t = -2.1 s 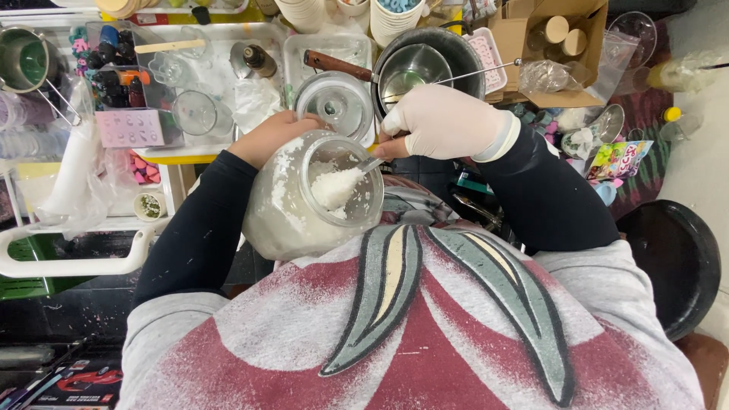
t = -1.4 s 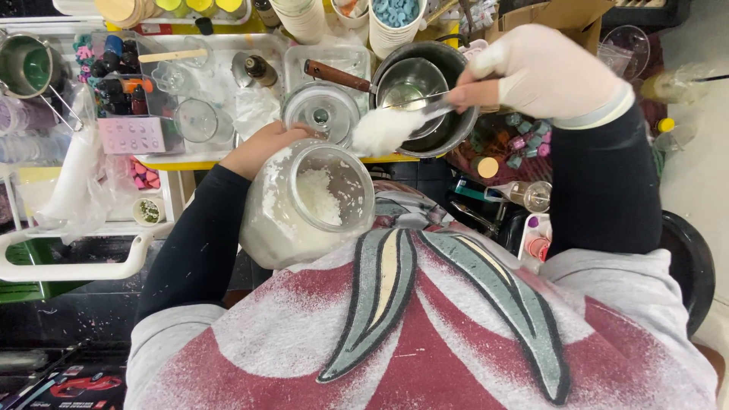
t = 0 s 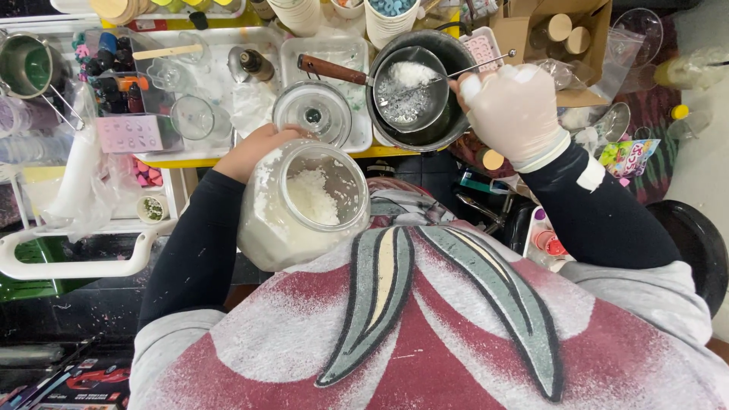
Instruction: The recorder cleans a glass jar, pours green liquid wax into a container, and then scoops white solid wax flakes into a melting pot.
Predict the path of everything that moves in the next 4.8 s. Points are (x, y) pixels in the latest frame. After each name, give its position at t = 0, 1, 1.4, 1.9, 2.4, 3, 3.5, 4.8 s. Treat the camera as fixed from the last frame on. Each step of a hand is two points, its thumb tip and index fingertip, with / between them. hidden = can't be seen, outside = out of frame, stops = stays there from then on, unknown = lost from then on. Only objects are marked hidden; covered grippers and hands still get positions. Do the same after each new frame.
metal scooping spoon: (435, 77) (420, 73) (430, 70) (407, 105) hidden hidden (330, 195) (345, 174)
left hand: (297, 135)/(314, 139) (299, 136)/(315, 141) (298, 137)/(314, 142) (299, 155)/(313, 149) (306, 139)/(317, 149) (306, 146)/(319, 148) (306, 151)/(320, 147) (302, 142)/(314, 146)
right hand: (454, 86)/(477, 91) (455, 94)/(459, 83) (458, 91)/(471, 89) (454, 107)/(454, 105) (325, 197)/(326, 188) (321, 224)/(323, 219) (341, 184)/(352, 171) (362, 160)/(373, 150)

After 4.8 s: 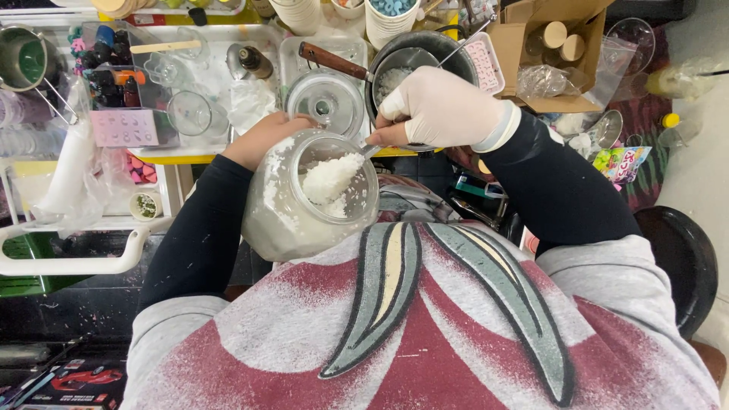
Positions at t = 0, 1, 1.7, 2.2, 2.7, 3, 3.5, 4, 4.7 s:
metal scooping spoon: (357, 159) (460, 75) (437, 64) (423, 74) (424, 71) (426, 71) (425, 77) (421, 86) (431, 72)
left hand: (310, 130)/(321, 135) (306, 136)/(316, 137) (305, 147)/(316, 139) (306, 147)/(314, 139) (305, 143)/(316, 138) (307, 144)/(318, 137) (303, 128)/(315, 136) (304, 153)/(313, 142) (302, 145)/(313, 138)
right hand: (375, 145)/(386, 136) (496, 65)/(501, 59) (458, 72)/(481, 73) (470, 96)/(455, 79) (457, 92)/(460, 79) (458, 90)/(462, 79) (452, 109)/(457, 101) (440, 121)/(448, 114) (471, 87)/(469, 104)

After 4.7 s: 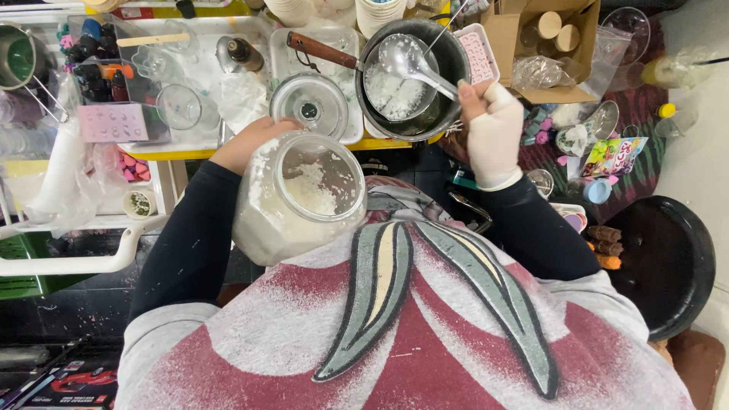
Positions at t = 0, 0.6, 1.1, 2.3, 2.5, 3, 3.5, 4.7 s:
metal scooping spoon: (424, 72) hidden hidden (334, 172) (332, 167) (338, 166) (405, 108) (423, 80)
right hand: (464, 87)/(463, 104) (344, 189)/(326, 180) (307, 203)/(301, 202) (347, 154)/(352, 145) (350, 148)/(353, 141) (358, 144)/(367, 138) (439, 84)/(447, 84) (454, 114)/(462, 105)

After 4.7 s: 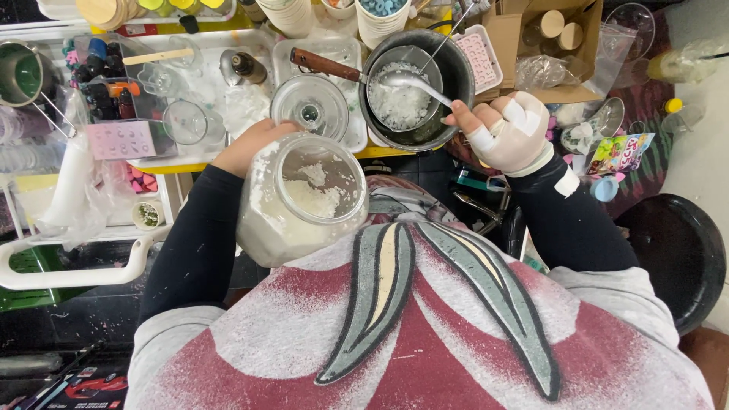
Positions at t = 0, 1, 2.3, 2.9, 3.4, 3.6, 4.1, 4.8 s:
large glass jar of white wax flakes: (303, 200) (302, 202) (300, 208) (299, 235) (299, 226) (299, 224) (294, 210) (295, 211)
round glass lid: (310, 110) (310, 110) (310, 110) (330, 144) (344, 159) (377, 140) (329, 217) (316, 219)
left hand: (296, 139)/(305, 141) (298, 156)/(305, 142) (296, 155)/(308, 146) (318, 161)/(328, 149) (326, 161)/(326, 154) (321, 156)/(326, 150) (316, 147)/(324, 152) (314, 160)/(330, 157)
right hand: (450, 117)/(457, 108) (444, 116)/(452, 112) (323, 221)/(300, 216) (327, 84)/(315, 119) (339, 136)/(338, 141) (380, 125)/(374, 114) (326, 221)/(329, 202) (320, 227)/(310, 206)

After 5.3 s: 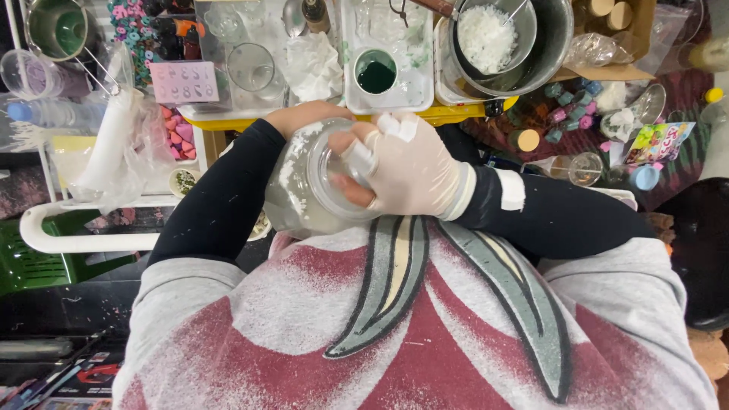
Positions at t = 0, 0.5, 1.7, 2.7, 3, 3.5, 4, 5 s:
large glass jar of white wax flakes: (321, 180) (326, 184) (404, 155) (605, 178) (583, 147) (604, 114) (592, 99) (565, 92)
round glass lid: (349, 173) (360, 176) (461, 129) (644, 190) (612, 157) (600, 128) (591, 106) (570, 97)
left hand: (342, 137)/(355, 129) (338, 123)/(353, 121) (320, 119)/(354, 122) (553, 138)/(564, 141) (534, 104)/(541, 102) (519, 122)/(519, 135) (467, 128)/(469, 135) (465, 130)/(470, 134)
right hand: (340, 180)/(335, 143) (369, 230)/(313, 163) (466, 213)/(472, 74) (637, 226)/(642, 160) (601, 194)/(602, 150) (583, 166)/(578, 122) (569, 136)/(577, 90) (548, 110)/(572, 74)

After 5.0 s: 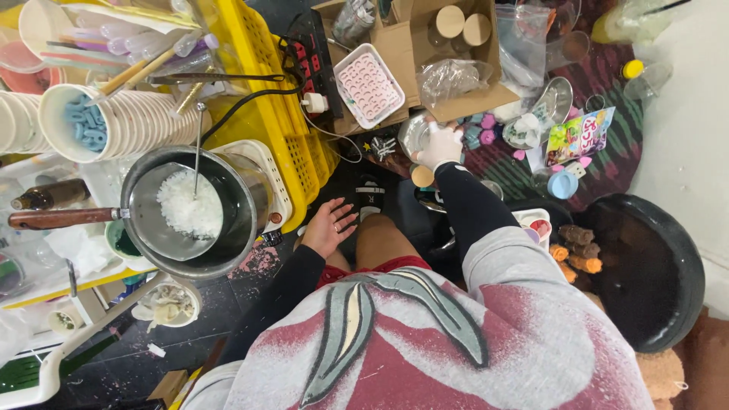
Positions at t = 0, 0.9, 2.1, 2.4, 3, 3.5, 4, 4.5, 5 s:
thin metal stirring rod: (198, 151) (198, 151) (123, 259) (113, 291) (129, 286) (140, 275) (122, 279) (105, 309) (107, 281)
small metal melting pot with wooden handle: (177, 212) (177, 212) (159, 219) (161, 225) (125, 254) (125, 254) (125, 254) (141, 240) (136, 244)
left hand: (330, 202)/(341, 201) (311, 255)/(318, 250) (110, 220)/(99, 209) (106, 222)/(101, 213) (79, 264)/(4, 237) (160, 240)/(167, 232) (137, 238)/(124, 236) (95, 228)/(78, 225) (93, 239)/(82, 234)
right hand: (415, 157)/(428, 116) (410, 159)/(413, 161) (155, 246)/(154, 243) (141, 282)/(159, 274) (160, 274)/(199, 261) (183, 260)/(214, 251) (189, 286)/(215, 261) (126, 310)/(183, 278) (130, 278)/(178, 254)

